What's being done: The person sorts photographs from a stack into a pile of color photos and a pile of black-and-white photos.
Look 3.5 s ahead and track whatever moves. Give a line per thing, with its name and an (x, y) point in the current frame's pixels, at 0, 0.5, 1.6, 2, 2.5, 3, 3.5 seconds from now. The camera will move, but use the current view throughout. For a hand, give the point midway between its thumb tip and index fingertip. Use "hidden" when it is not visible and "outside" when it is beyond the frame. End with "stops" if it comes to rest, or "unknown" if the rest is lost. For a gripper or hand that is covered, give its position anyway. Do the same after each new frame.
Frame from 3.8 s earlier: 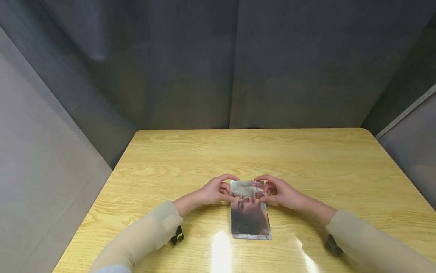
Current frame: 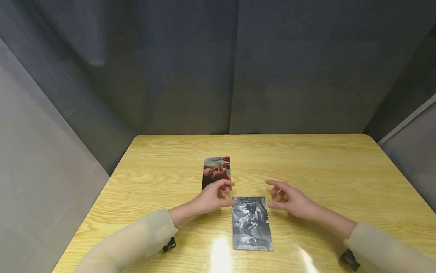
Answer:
black-and-white photo of a group scene: (251, 223) (251, 223) (252, 223) (251, 222) (251, 222) (251, 222) (251, 212)
left hand: (241, 192) (244, 203) (243, 205) (243, 204) (245, 204) (245, 204) (245, 193)
right hand: (272, 192) (266, 200) (265, 204) (265, 204) (264, 204) (264, 204) (265, 194)

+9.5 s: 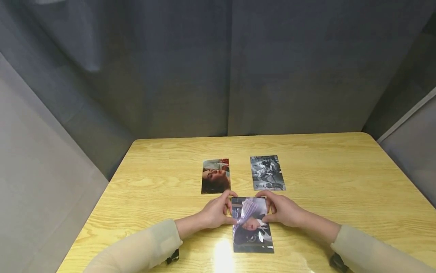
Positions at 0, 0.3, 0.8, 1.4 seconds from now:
color photo of a woman in a purple hat: (252, 224) (252, 224) (252, 224) (246, 208)
left hand: (243, 207) (244, 207) (244, 207) (238, 190)
right hand: (264, 206) (264, 206) (264, 205) (259, 188)

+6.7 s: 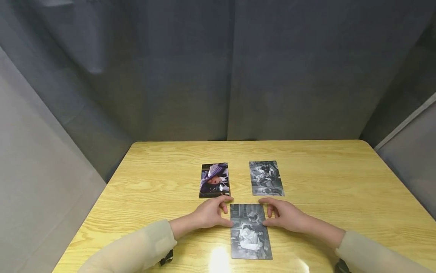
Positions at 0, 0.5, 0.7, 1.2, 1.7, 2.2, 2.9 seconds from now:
black-and-white photo of a figure in white: (250, 231) (251, 231) (251, 230) (251, 230) (251, 229) (251, 229) (257, 205)
left hand: (240, 210) (241, 212) (241, 212) (240, 212) (240, 211) (240, 211) (246, 187)
right hand: (266, 209) (264, 210) (264, 211) (264, 211) (264, 210) (264, 209) (271, 184)

